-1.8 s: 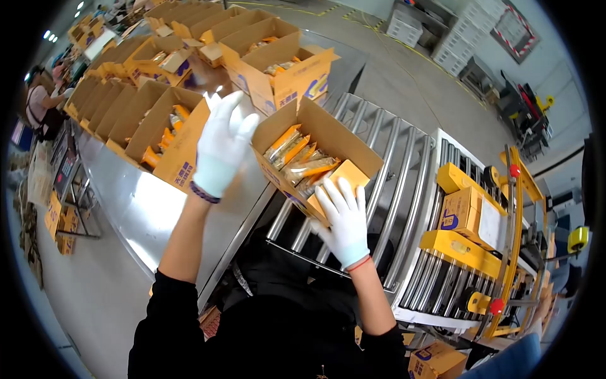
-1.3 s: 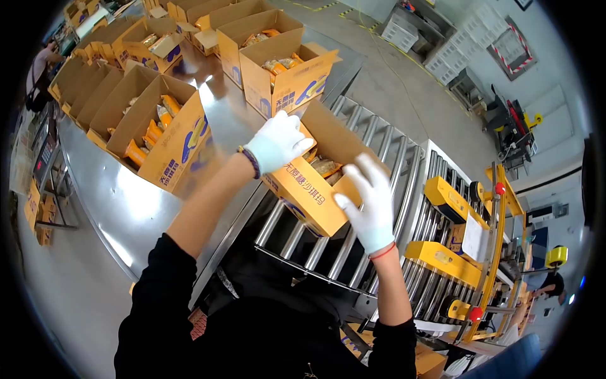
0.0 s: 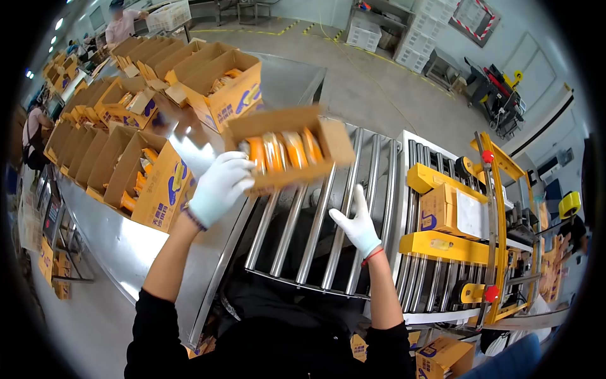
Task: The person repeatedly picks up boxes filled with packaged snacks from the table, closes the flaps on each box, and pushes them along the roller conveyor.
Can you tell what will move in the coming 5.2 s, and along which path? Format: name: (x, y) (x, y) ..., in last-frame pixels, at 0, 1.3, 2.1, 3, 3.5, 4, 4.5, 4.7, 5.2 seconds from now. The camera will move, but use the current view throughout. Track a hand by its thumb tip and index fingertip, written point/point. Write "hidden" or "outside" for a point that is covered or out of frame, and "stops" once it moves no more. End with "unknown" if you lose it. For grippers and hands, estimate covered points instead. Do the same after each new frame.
yellow cardboard snack box: (284, 150) (419, 198) (453, 209) hidden hidden hidden hidden hidden hidden
yellow cardboard snack box: (223, 87) (223, 87) (308, 180) (403, 192) (430, 212) (430, 212) hidden hidden hidden
yellow cardboard snack box: (150, 180) (150, 180) (150, 180) (150, 180) (160, 187) (292, 186) (307, 192) (367, 183) (441, 202)
yellow cardboard snack box: (199, 68) (199, 68) (199, 68) (199, 68) (199, 68) (199, 68) (199, 68) (199, 68) (271, 103)
left hand: (248, 181)/(240, 180) (312, 144)/(307, 123) (285, 198)/(290, 183) (345, 216)/(343, 207) (192, 194)/(183, 189) (287, 198)/(277, 185) (281, 169)/(282, 163) (339, 168)/(328, 156) (266, 116)/(264, 114)
right hand: (330, 214)/(355, 186) (397, 201)/(407, 180) (322, 227)/(320, 217) (380, 200)/(407, 171) (338, 226)/(343, 198) (316, 223)/(312, 214) (321, 244)/(335, 202) (363, 218)/(387, 178) (399, 209)/(405, 184)

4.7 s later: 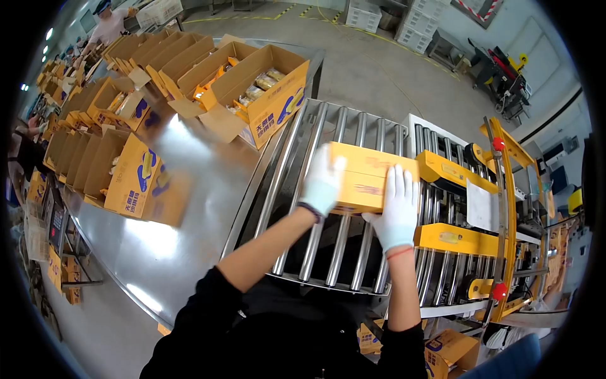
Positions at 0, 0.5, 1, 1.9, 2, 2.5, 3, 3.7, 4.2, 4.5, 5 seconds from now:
yellow cardboard snack box: (371, 178) (451, 196) (462, 206) hidden hidden hidden hidden hidden hidden hidden hidden
yellow cardboard snack box: (260, 93) (264, 91) (304, 190) (367, 180) (407, 185) (455, 214) (455, 214) hidden hidden hidden hidden
yellow cardboard snack box: (216, 78) (216, 78) (216, 78) (216, 78) (216, 78) (243, 90) (282, 182) (357, 177) (440, 197) (446, 224) (446, 224)
yellow cardboard snack box: (123, 175) (123, 175) (123, 175) (123, 175) (123, 175) (123, 175) (123, 175) (123, 175) (142, 175) (192, 190) (272, 181)
left hand: (340, 159)/(329, 146) (259, 106)/(257, 103) (239, 190)/(248, 150) (337, 161)/(329, 150) (372, 187)/(369, 176) (253, 125)/(241, 122) (258, 228)/(264, 174) (333, 161)/(325, 148) (148, 188)/(140, 186) (204, 178)/(201, 177) (247, 163)/(235, 155)
right hand: (368, 212)/(393, 169) (406, 201)/(412, 174) (329, 243)/(326, 220) (362, 215)/(383, 171) (363, 203)/(388, 161) (382, 198)/(390, 175) (312, 240)/(305, 206) (362, 217)/(378, 172) (412, 195)/(409, 175) (273, 251)/(272, 200) (287, 203)/(290, 166)

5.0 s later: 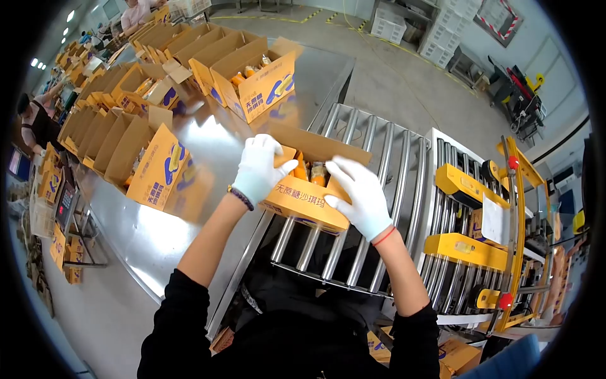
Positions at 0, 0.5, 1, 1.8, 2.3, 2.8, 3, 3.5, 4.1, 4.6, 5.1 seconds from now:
yellow cardboard snack box: (312, 180) (356, 185) (378, 192) (458, 206) (458, 206) hidden hidden hidden hidden hidden hidden
yellow cardboard snack box: (256, 81) (256, 81) (256, 81) (256, 81) (319, 128) (356, 179) (354, 186) (444, 199) (473, 223) (473, 223) hidden
yellow cardboard snack box: (150, 161) (150, 161) (150, 161) (150, 161) (150, 161) (150, 161) (150, 161) (150, 161) (203, 185) (290, 187) (393, 181)
left hand: (288, 160)/(277, 152) (325, 158)/(324, 151) (343, 163)/(335, 146) (432, 184)/(424, 163) (291, 162)/(288, 159) (336, 169)/(333, 166) (338, 171)/(337, 163) (409, 200)/(405, 187) (232, 223)/(232, 218) (291, 187)/(282, 166) (380, 170)/(367, 152)
right hand: (327, 202)/(332, 167) (368, 230)/(382, 190) (482, 240)/(487, 245) (480, 249)/(477, 255) (375, 219)/(403, 195) (369, 219)/(367, 191) (378, 188)/(398, 146) (406, 204)/(433, 168) (333, 229)/(361, 189) (344, 211)/(339, 171) (389, 214)/(417, 177)

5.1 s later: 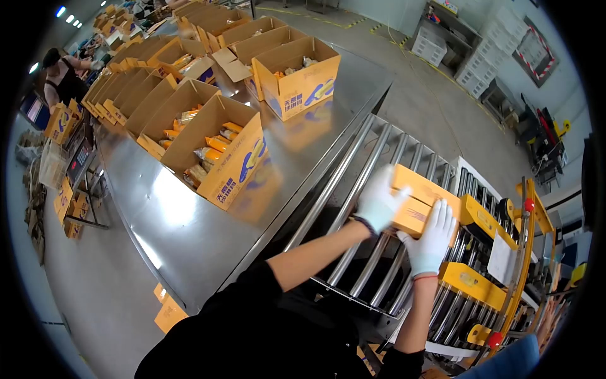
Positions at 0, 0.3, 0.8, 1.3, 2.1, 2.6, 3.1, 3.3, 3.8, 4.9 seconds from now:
yellow cardboard snack box: (421, 202) (460, 232) (491, 253) hidden hidden hidden hidden hidden hidden hidden
yellow cardboard snack box: (216, 150) (216, 150) (309, 180) (338, 192) (475, 239) (495, 252) hidden hidden hidden hidden
yellow cardboard snack box: (298, 76) (298, 76) (298, 76) (298, 76) (339, 101) (396, 185) (384, 189) (410, 198) (474, 243) hidden
yellow cardboard snack box: (180, 118) (180, 118) (180, 118) (180, 118) (180, 118) (180, 118) (180, 118) (180, 118) (248, 155) (357, 202)
left hand: (406, 188)/(397, 169) (335, 198)/(346, 177) (284, 218)/(277, 210) (316, 167)/(300, 147) (351, 121)/(344, 107) (372, 158)/(370, 151) (390, 160)/(379, 147) (397, 159)/(392, 153) (258, 160)/(247, 131) (318, 179)/(301, 156)
right hand: (406, 233)/(439, 202) (441, 227)/(452, 206) (340, 232)/(363, 184) (357, 212)/(386, 169) (452, 236)/(460, 218) (387, 240)/(395, 220) (400, 218)/(441, 188) (405, 242)/(438, 208) (451, 234)/(463, 215) (355, 229)/(388, 188)

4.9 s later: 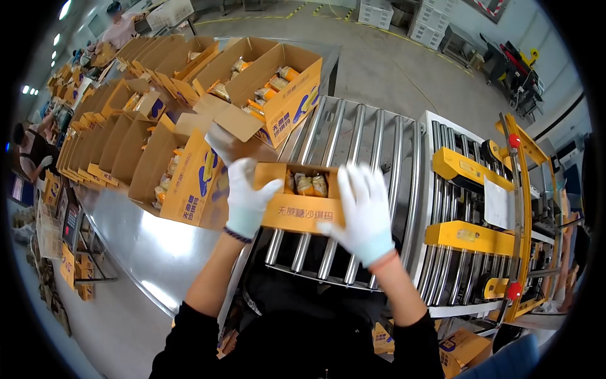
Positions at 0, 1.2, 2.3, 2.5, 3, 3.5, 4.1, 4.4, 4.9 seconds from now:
yellow cardboard snack box: (301, 197) (479, 203) hidden hidden hidden hidden hidden hidden hidden
yellow cardboard snack box: (275, 90) (332, 178) (444, 195) (454, 198) (470, 207) hidden hidden hidden hidden
yellow cardboard snack box: (175, 175) (175, 175) (175, 175) (202, 179) (254, 205) (250, 207) (451, 187) (475, 197) (483, 203)
yellow cardboard snack box: (232, 71) (232, 71) (232, 71) (232, 71) (232, 71) (232, 71) (232, 71) (296, 86) (358, 186)
left hand: (276, 179)/(254, 161) (263, 163)/(257, 146) (395, 214)/(393, 203) (234, 181)/(213, 153) (231, 247)/(221, 229) (235, 192)/(214, 174) (398, 178)/(391, 152) (300, 107)/(297, 98) (297, 185)/(293, 153)
right hand: (323, 219)/(343, 169) (359, 225)/(369, 181) (407, 195)/(424, 162) (429, 197)/(435, 175) (294, 247)/(279, 218) (290, 221)/(292, 171) (409, 196)/(427, 165) (422, 199)/(427, 175) (353, 239)/(354, 207)

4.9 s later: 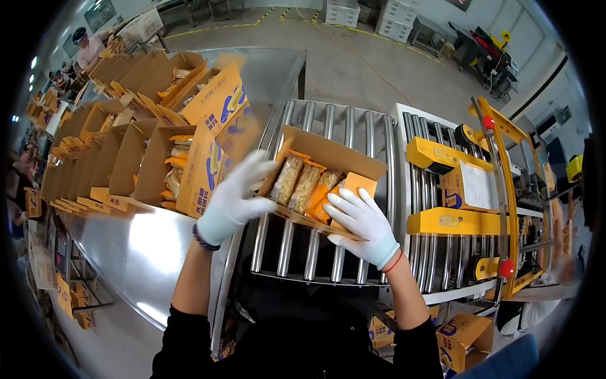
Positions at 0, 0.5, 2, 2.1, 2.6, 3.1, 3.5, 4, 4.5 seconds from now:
yellow cardboard snack box: (322, 185) (320, 190) (457, 194) hidden hidden hidden hidden hidden hidden
yellow cardboard snack box: (178, 169) (178, 169) (294, 184) (292, 185) (382, 167) (438, 190) (438, 190) hidden hidden
yellow cardboard snack box: (213, 95) (213, 95) (213, 95) (213, 95) (213, 95) (240, 110) (295, 175) (305, 180) (321, 185)
left hand: (270, 190)/(264, 159) (287, 166)/(284, 157) (285, 180)/(276, 174) (281, 179)/(272, 166) (358, 162)/(348, 148) (236, 137)/(238, 128) (274, 195)/(271, 175) (295, 174)/(264, 133) (301, 163)/(288, 145)
right hand: (333, 237)/(330, 205) (338, 238)/(352, 187) (328, 199)/(337, 156) (327, 191)/(336, 140) (364, 194)/(385, 151) (345, 201)/(352, 172) (319, 229)/(311, 207) (327, 153)/(332, 129) (329, 233)/(345, 184)

